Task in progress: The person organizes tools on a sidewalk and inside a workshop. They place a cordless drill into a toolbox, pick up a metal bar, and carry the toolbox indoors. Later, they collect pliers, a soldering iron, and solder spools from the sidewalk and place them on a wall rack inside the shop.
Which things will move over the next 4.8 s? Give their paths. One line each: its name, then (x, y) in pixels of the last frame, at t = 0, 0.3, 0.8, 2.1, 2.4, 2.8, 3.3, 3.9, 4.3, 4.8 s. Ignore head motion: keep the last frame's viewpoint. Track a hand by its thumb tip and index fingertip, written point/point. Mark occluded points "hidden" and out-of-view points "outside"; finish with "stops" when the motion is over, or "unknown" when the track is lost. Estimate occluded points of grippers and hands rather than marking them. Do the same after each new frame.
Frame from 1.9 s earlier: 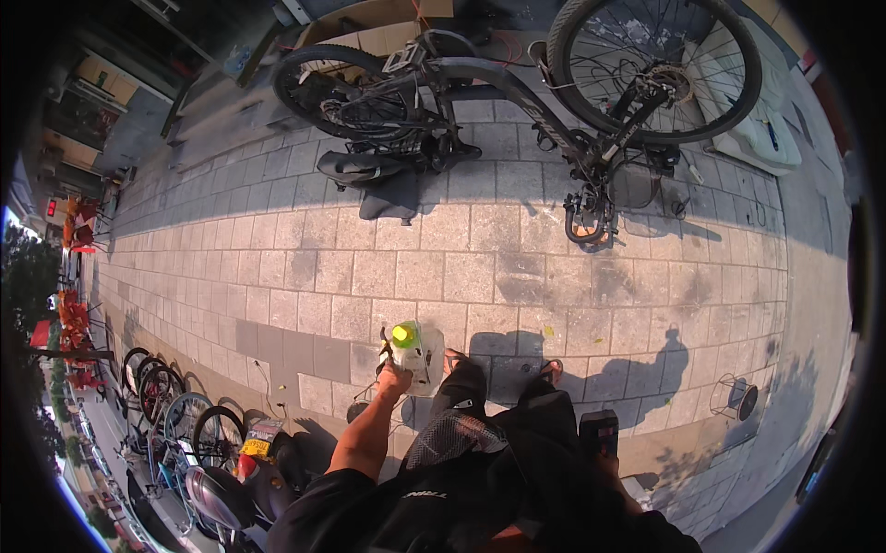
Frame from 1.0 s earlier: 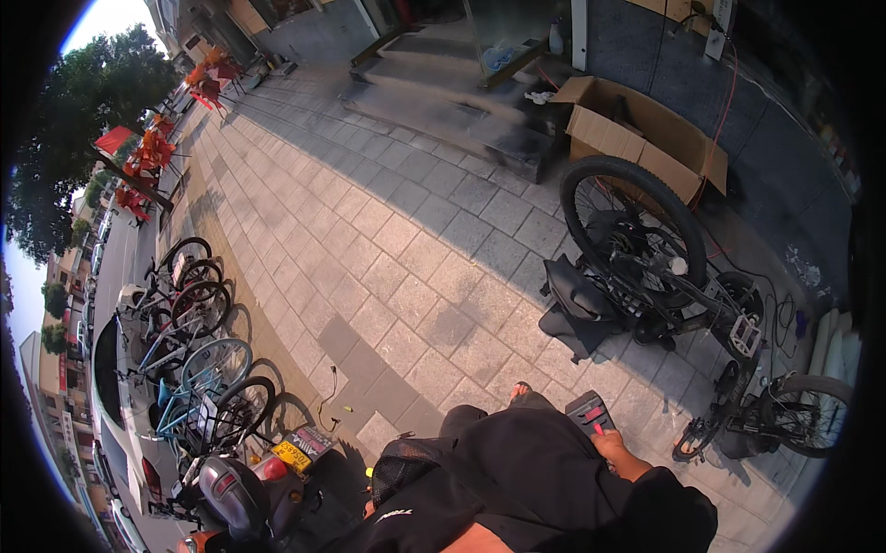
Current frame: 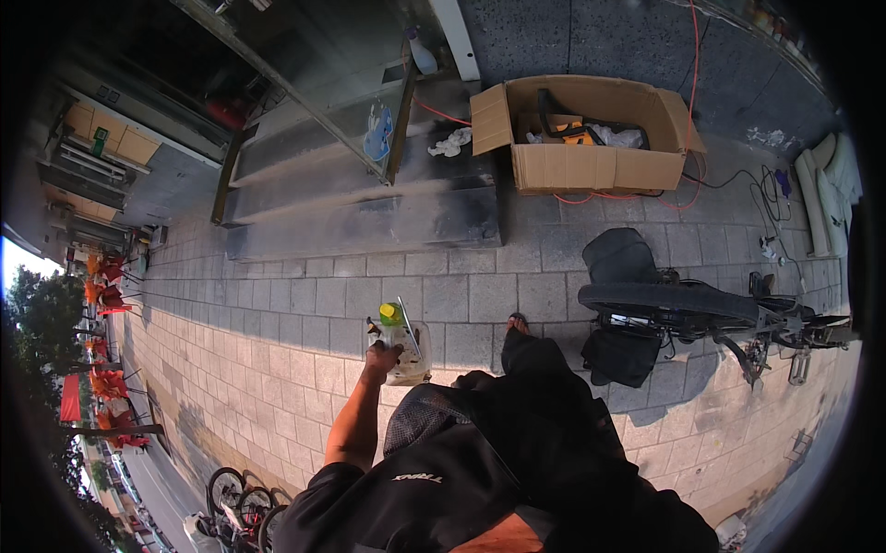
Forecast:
grimy plastic jug caddy with a yellow-green bottle: (401, 346) (432, 217) (449, 160) (434, 135) stops
black toolbox with red handle: (612, 427) (583, 428) (517, 473) (478, 396) (457, 335) (398, 258) (346, 181) (323, 145) (322, 118) (365, 34)
left hand: (403, 349)/(396, 351) (416, 202)/(412, 208) (439, 142)/(430, 148) (257, 277)/(264, 280) (227, 303)/(236, 307) (219, 226)/(228, 226) (208, 267)/(212, 279) (209, 167)/(208, 171) (240, 85)/(241, 90) (262, 28)/(260, 33)
right hand: (600, 434)/(604, 440) (577, 441)/(578, 448) (512, 476)/(511, 483) (468, 387)/(477, 391) (441, 329)/(453, 330) (393, 255)/(402, 262) (340, 178)/(341, 182) (319, 134)/(314, 137) (319, 101)/(314, 108) (359, 27)/(365, 31)

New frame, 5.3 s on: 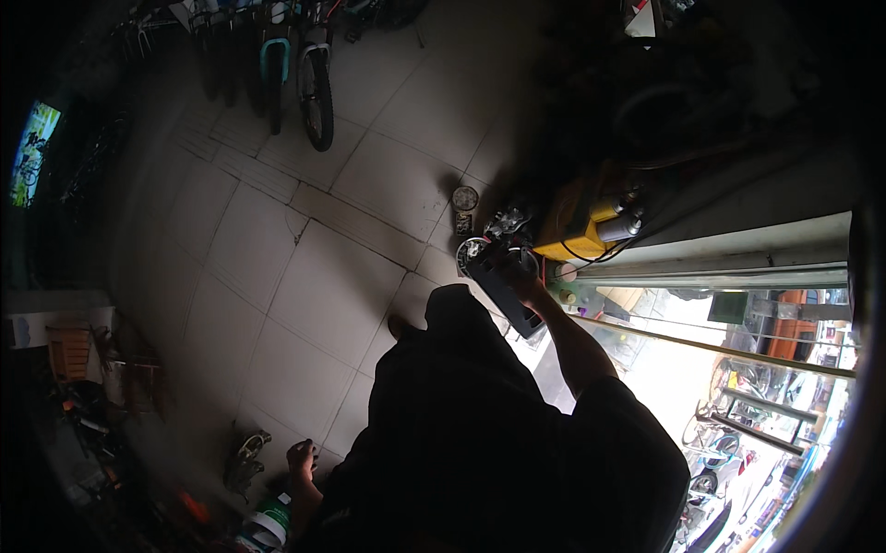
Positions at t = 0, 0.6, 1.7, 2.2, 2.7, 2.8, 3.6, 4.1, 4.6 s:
black toolbox with red handle: (507, 288) (428, 129) (639, 63) (643, 64) (643, 64) (643, 64) hidden hidden hidden
left hand: (310, 444)/(310, 445) (266, 283)/(266, 287) (335, 77)/(330, 83) (355, 72)/(349, 78) (402, 66)/(400, 70) (412, 68)/(412, 70) (465, 242)/(472, 236) (520, 341)/(521, 331) (538, 360)/(533, 348)
right hand: (497, 276)/(496, 270) (411, 123)/(418, 135) (602, 32)/(606, 42) (519, 77)/(529, 82) (392, 246)/(386, 247) (390, 237)/(387, 241) (349, 363)/(349, 362) (310, 393)/(308, 392) (449, 502)/(445, 499)

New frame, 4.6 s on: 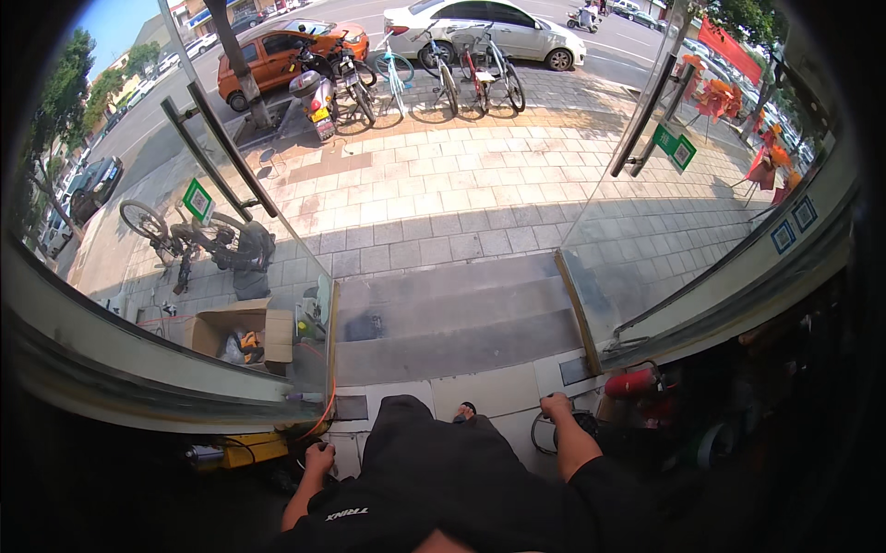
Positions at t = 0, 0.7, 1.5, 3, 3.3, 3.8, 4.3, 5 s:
left hand: (336, 444)/(334, 446) (341, 332)/(339, 337) (374, 327)/(375, 338) (341, 247)/(342, 253) (291, 225)/(294, 232) (254, 204)/(255, 211) (246, 204)/(249, 209) (201, 172)/(204, 175)
right hand: (550, 404)/(551, 406) (542, 343)/(542, 343) (478, 223)/(479, 226) (342, 156)/(343, 158) (347, 158)/(350, 160) (301, 153)/(304, 155) (264, 146)/(267, 147) (234, 168)/(238, 168)

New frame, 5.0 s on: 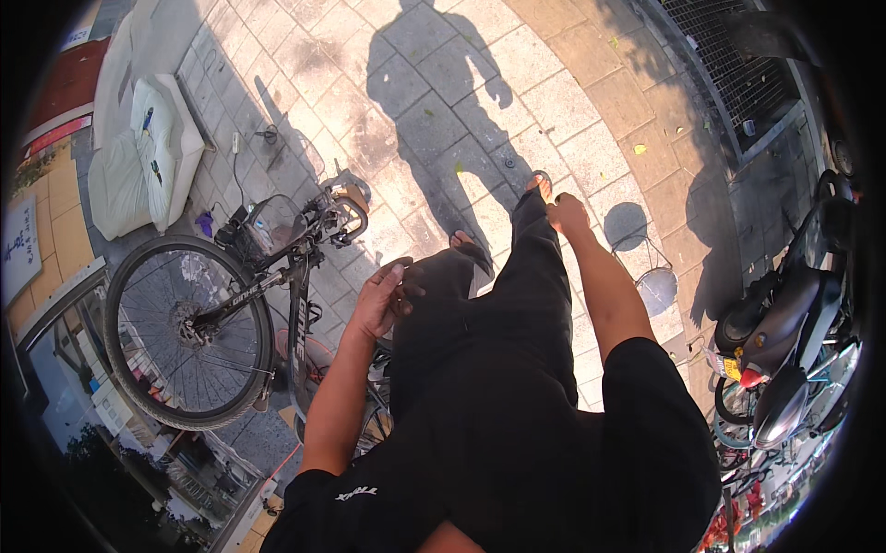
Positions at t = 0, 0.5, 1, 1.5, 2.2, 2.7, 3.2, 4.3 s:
small round metal part: hidden (518, 165) (513, 189) (568, 198) (648, 118) outside outside hidden
left hand: (400, 263)/(412, 258) (402, 227)/(425, 235) (402, 217)/(425, 223) (423, 185)/(445, 184) (388, 171)/(381, 177) (395, 55)/(398, 67) outside/(446, 8) outside/(578, 0)
right hand: (553, 207)/(562, 201) (516, 173)/(528, 165) (508, 192)/(518, 189) (565, 199)/(570, 193) (653, 121)/(655, 126) outside outside outside

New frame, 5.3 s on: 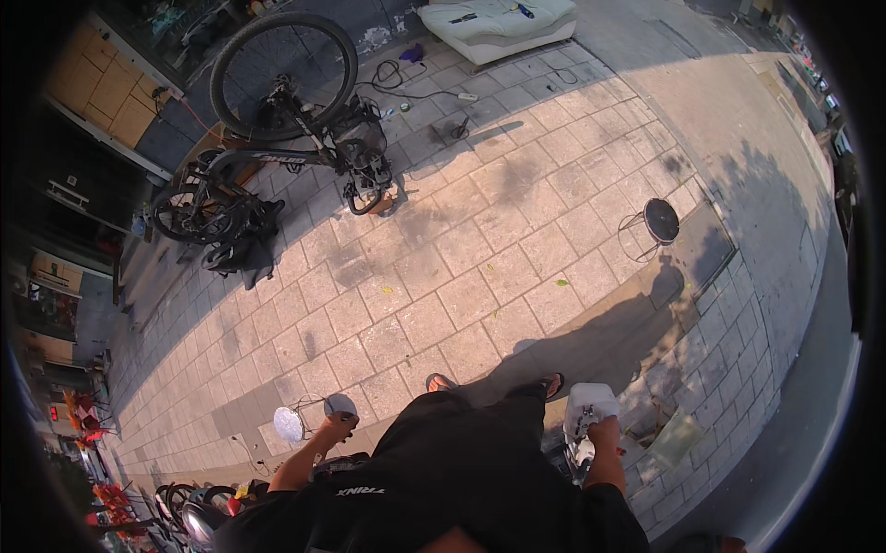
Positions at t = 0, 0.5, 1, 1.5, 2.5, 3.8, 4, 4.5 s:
white plastic jug tool caddy with red-handled tool: (590, 419) (568, 381) (567, 231) (561, 110) (492, 70) (482, 72) stops
green-handled pliers: (468, 15) (468, 15) (468, 15) (468, 15) (468, 15) (457, 27) (478, 27) (494, 49)
left hand: (356, 421)/(353, 425) (334, 373)/(334, 377) (379, 288)/(375, 298) (404, 158)/(403, 168) (468, 101)/(469, 117) (505, 58)/(508, 70) (481, 54)/(482, 63) (503, 62)/(504, 68)
right hand: (594, 423)/(606, 420) (576, 373)/(587, 369) (575, 231)/(584, 230) (572, 105)/(581, 105) (498, 67)/(498, 67) (467, 29)/(467, 26) (486, 28)/(486, 27) (492, 52)/(491, 54)

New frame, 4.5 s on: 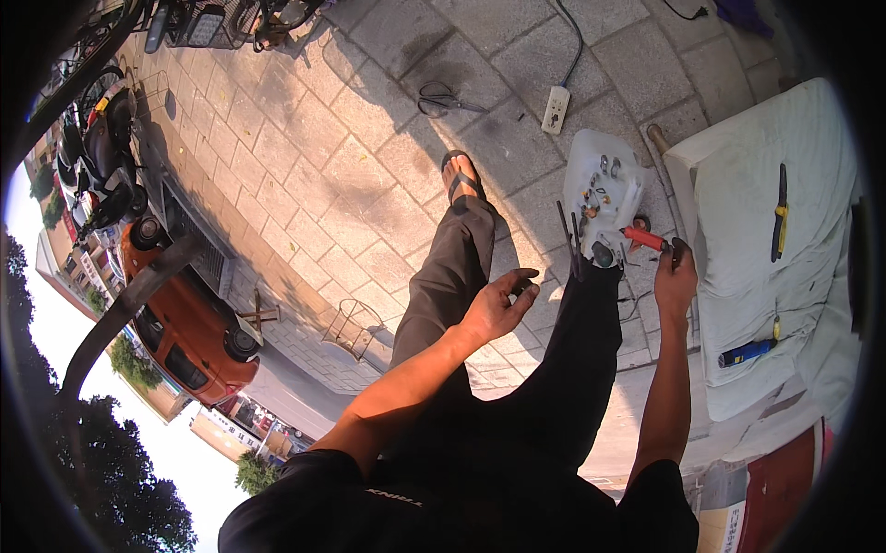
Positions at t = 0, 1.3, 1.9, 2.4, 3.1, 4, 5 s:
black loop-handled scissors: (446, 101) (446, 99) (556, 280) (635, 247) hidden hidden hidden
blue cordless screwdriver: (748, 353) (748, 353) (748, 353) (748, 353) (746, 351) (648, 193) (651, 191)
left hand: (537, 291)/(535, 275) (533, 284)/(532, 262) (515, 342)/(514, 338) (563, 317)/(557, 308) (610, 268)/(605, 257) (574, 288)/(572, 275) (569, 298)/(565, 287)
right hand: (664, 247)/(670, 238) (472, 117)/(475, 108) (567, 305)/(568, 298) (634, 265)/(633, 265) (738, 338)/(731, 342) (615, 197)/(615, 193) (630, 178)/(633, 188)

